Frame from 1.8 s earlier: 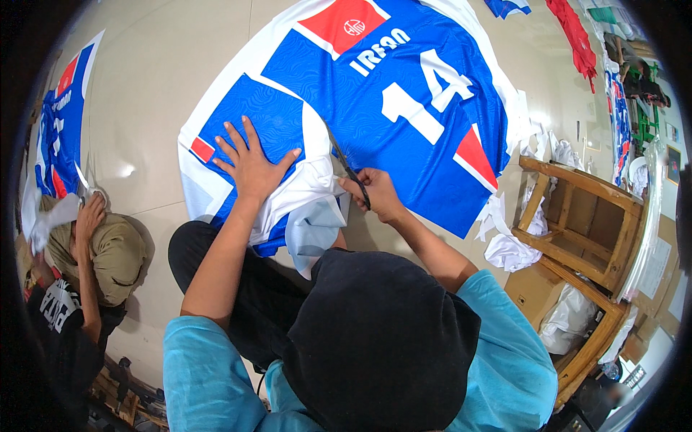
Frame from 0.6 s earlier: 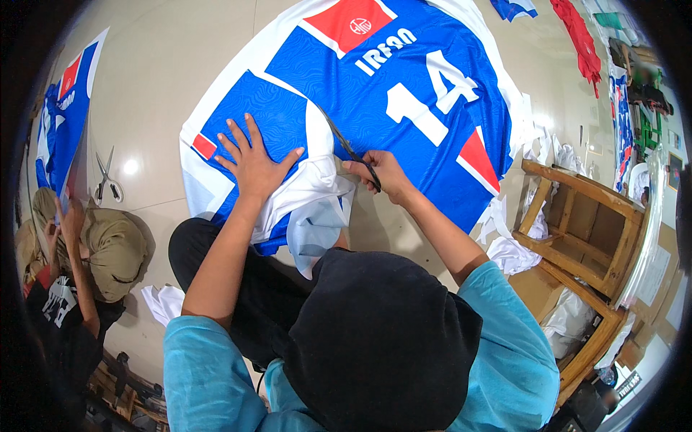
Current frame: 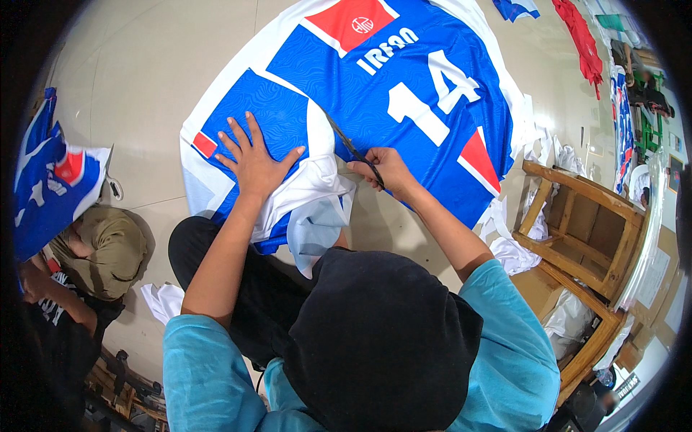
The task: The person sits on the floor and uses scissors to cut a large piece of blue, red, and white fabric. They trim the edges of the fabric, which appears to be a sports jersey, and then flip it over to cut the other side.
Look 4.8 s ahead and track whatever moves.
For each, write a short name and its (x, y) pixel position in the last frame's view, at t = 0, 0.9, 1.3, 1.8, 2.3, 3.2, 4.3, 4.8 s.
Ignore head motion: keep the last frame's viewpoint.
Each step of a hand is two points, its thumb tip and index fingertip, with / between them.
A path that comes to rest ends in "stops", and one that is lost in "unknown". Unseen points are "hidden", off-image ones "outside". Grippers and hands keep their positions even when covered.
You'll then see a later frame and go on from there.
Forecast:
black-handled scissors: (357, 153) (353, 141) (351, 138) (353, 137) (351, 133) (347, 125) (337, 111) (337, 113)
right hand: (350, 166)/(365, 172) (346, 154)/(362, 161) (345, 151)/(364, 156) (349, 152)/(366, 156) (347, 148)/(369, 153) (344, 141)/(363, 141) (335, 127)/(357, 128) (336, 130)/(356, 131)

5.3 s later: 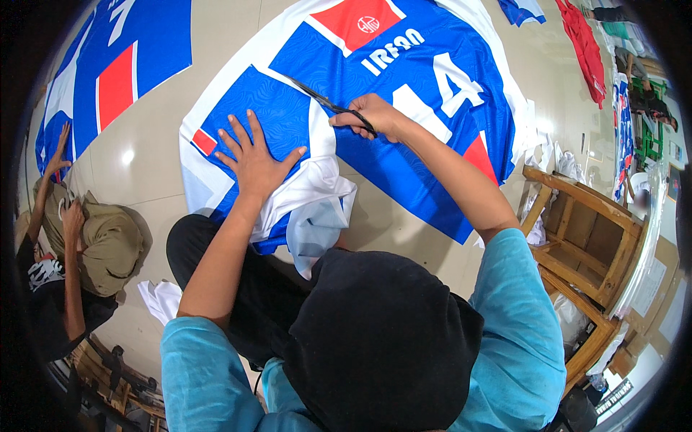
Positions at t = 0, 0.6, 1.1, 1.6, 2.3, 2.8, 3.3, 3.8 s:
black-handled scissors: (333, 107) (329, 105) (323, 99) (320, 97) (315, 93) (311, 90) (312, 91) (302, 85)
right hand: (331, 122)/(352, 127) (330, 122)/(350, 123) (322, 115)/(345, 119) (321, 115)/(343, 116) (313, 109)/(338, 112) (311, 107)/(334, 108) (312, 109)/(335, 109) (298, 101)/(323, 105)

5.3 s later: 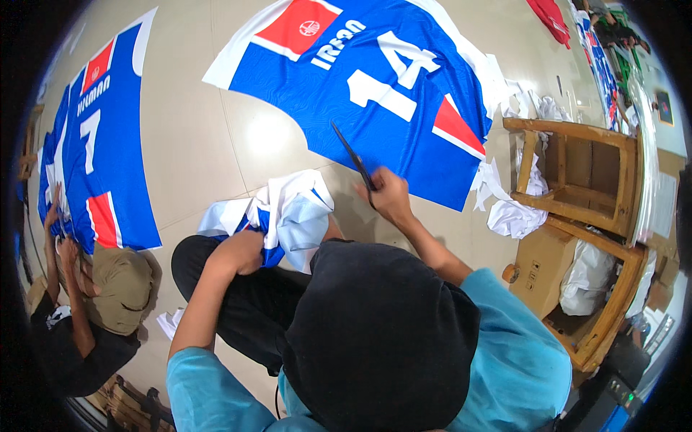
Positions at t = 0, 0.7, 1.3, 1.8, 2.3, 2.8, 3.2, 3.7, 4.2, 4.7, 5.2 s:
black-handled scissors: (360, 167) (372, 226) (377, 232) stops
blue jersey panel printed IRFAN 14: (376, 78) (374, 82) (369, 131) (347, 122) (318, 62) outside (315, 34) (325, 44) (321, 37) (347, 35) (352, 44)
left hand: (253, 248)/(256, 241) (319, 159)/(317, 148) (254, 122)/(240, 118) (156, 149)/(171, 143) (118, 39)/(130, 35) unknown
right hand: (355, 186)/(376, 186) (385, 248)/(392, 234) (439, 198)/(445, 201) (510, 189)/(503, 174) outside unknown

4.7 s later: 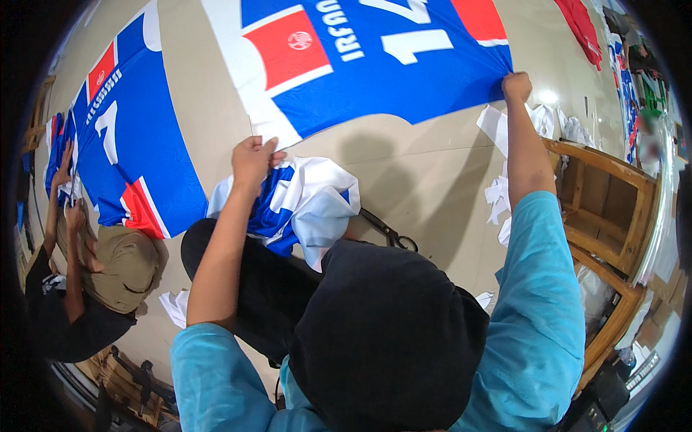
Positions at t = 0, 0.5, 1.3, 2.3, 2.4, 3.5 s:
black-handled scissors: (388, 232) (388, 232) (386, 224) (360, 210) (360, 208) (341, 190)
left hand: (272, 140)/(270, 144) (285, 157)/(285, 164) (294, 189)/(292, 186) (296, 156)/(288, 157) (297, 154)/(291, 156) (312, 158)/(315, 164)
right hand: (506, 72)/(510, 77) (435, 180)/(439, 183) (399, 251)/(407, 237) (357, 221)/(366, 230) (356, 220)/(365, 229) (337, 206)/(351, 213)

